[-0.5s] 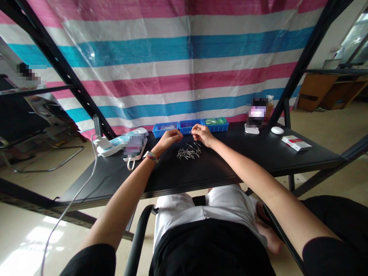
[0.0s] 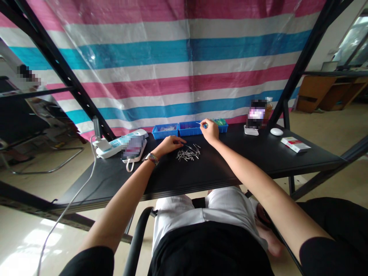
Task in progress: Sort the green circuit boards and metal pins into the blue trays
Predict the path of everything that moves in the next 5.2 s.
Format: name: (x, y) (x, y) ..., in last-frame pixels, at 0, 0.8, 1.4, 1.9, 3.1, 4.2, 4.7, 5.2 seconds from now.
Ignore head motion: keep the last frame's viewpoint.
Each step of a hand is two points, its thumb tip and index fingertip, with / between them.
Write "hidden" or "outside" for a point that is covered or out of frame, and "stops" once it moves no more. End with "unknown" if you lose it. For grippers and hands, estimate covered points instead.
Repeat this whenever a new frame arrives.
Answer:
thin metal pin: (189, 147) (185, 137) (183, 136) (184, 136) (183, 136) (185, 135) (186, 135) (197, 122)
left hand: (183, 145)/(186, 143) (184, 139)/(181, 139) (181, 134)/(179, 139) (183, 135)/(180, 140) (182, 133)/(180, 140) (183, 136)/(179, 139) (183, 137)/(180, 137) (188, 145)/(189, 144)
right hand: (203, 125)/(201, 126) (188, 137)/(189, 139) (185, 135)/(188, 134) (186, 135)/(188, 135) (185, 133)/(188, 134) (189, 133)/(190, 133) (189, 135)/(191, 134) (202, 126)/(202, 125)

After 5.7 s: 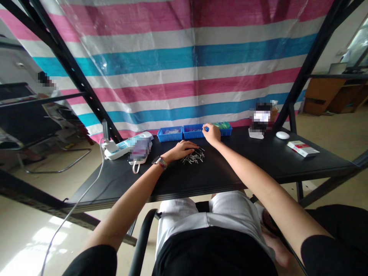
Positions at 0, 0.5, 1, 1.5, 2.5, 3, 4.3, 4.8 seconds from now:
thin metal pin: hidden (192, 149) (188, 140) (190, 139) (187, 138) (189, 138) (191, 139) (193, 133)
left hand: (195, 151)/(198, 150) (189, 149)/(190, 150) (187, 140)/(186, 139) (190, 139)/(185, 140) (186, 134)/(183, 142) (188, 137)/(184, 139) (189, 139)/(186, 140) (188, 139)/(187, 137)
right hand: (205, 129)/(202, 129) (201, 134)/(197, 135) (196, 138)/(194, 140) (193, 140)/(192, 142) (190, 139)/(193, 139) (191, 137)/(194, 136) (192, 136)/(195, 136) (195, 134)/(198, 133)

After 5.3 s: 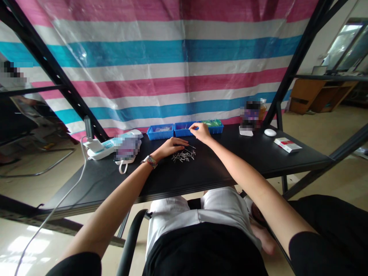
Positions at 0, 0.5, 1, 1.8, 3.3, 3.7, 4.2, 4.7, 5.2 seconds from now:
thin metal pin: hidden hidden (182, 140) (181, 137) (182, 137) (182, 138) (190, 130) (189, 124) hidden
left hand: (185, 148)/(188, 148) (184, 146)/(185, 145) (182, 138)/(180, 144) (179, 136)/(176, 139) (179, 138)/(176, 139) (180, 140)/(177, 140) (185, 148)/(186, 146) (187, 151)/(188, 149) (185, 149)/(183, 148)
right hand: (191, 130)/(189, 131) (194, 147)/(193, 146) (184, 142)/(186, 141) (183, 134)/(186, 136) (183, 137)/(186, 135) (184, 136)/(187, 135) (192, 130)/(194, 130) (194, 125)/(192, 126) (191, 130)/(188, 131)

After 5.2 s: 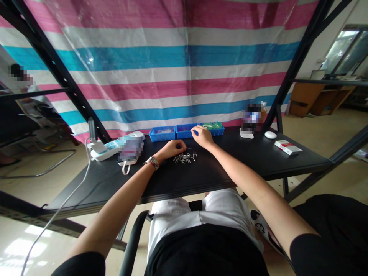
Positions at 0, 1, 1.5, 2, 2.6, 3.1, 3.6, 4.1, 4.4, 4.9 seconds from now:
thin metal pin: (188, 149) (184, 139) (180, 138) (182, 138) (182, 138) (184, 138) (185, 136) (194, 129) hidden hidden
left hand: (186, 150)/(185, 149) (184, 140)/(179, 141) (178, 133)/(175, 142) (181, 136)/(177, 140) (180, 135)/(178, 142) (182, 138)/(178, 141) (182, 140)/(177, 141) (180, 150)/(178, 150) (182, 153)/(179, 152) (180, 138)/(177, 140)
right hand: (193, 131)/(190, 132) (183, 139)/(185, 142) (183, 137)/(185, 138) (184, 138)/(185, 137) (184, 137)/(188, 136) (185, 137)/(187, 136) (187, 135)/(190, 134) (195, 129)/(194, 128) (194, 133)/(191, 133) (190, 134)/(189, 135)

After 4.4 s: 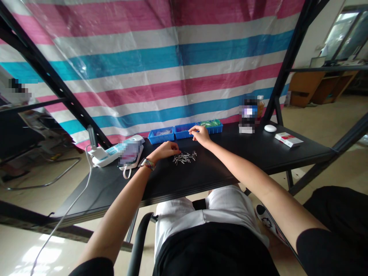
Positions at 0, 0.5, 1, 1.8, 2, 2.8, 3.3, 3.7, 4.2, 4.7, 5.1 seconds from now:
thin metal pin: hidden (180, 141) (181, 138) (182, 138) (182, 139) (180, 138) (180, 138) (184, 133) (193, 126) hidden hidden
thin metal pin: hidden hidden hidden hidden hidden hidden hidden hidden hidden (184, 152) (182, 140)
left hand: (182, 153)/(178, 153) (178, 139)/(175, 141) (178, 138)/(175, 139) (180, 140)/(177, 141) (179, 138)/(176, 140) (179, 138)/(176, 143) (179, 140)/(176, 141) (180, 145)/(180, 144) (182, 152)/(183, 150) (183, 152)/(182, 151) (180, 141)/(178, 142)
right hand: (192, 132)/(189, 133) (189, 133)/(187, 135) (184, 135)/(185, 139) (183, 135)/(185, 140) (184, 137)/(185, 139) (183, 138)/(185, 140) (183, 137)/(184, 136) (187, 134)/(189, 133) (195, 128)/(191, 128) (193, 133)/(189, 135) (186, 135)/(188, 141)

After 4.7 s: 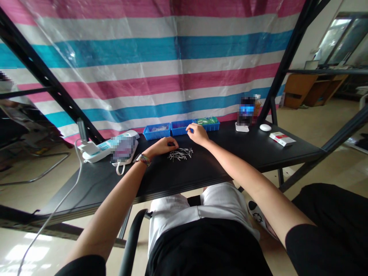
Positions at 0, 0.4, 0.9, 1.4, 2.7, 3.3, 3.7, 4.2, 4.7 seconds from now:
thin metal pin: (180, 149) (179, 137) (178, 135) (176, 136) (190, 121) hidden hidden hidden hidden
left hand: (179, 149)/(178, 148) (177, 138)/(174, 139) (176, 137)/(173, 135) (174, 132)/(172, 140) (182, 146)/(181, 145) (183, 149)/(180, 148) (177, 136)/(175, 137) (176, 135)/(173, 135) (176, 134)/(173, 141)
right hand: (190, 130)/(186, 132) (182, 131)/(184, 138) (179, 133)/(182, 137) (179, 136)/(181, 135) (194, 124)/(194, 124) (193, 126)/(190, 127) (183, 134)/(185, 140) (179, 135)/(182, 136) (179, 137)/(182, 135)

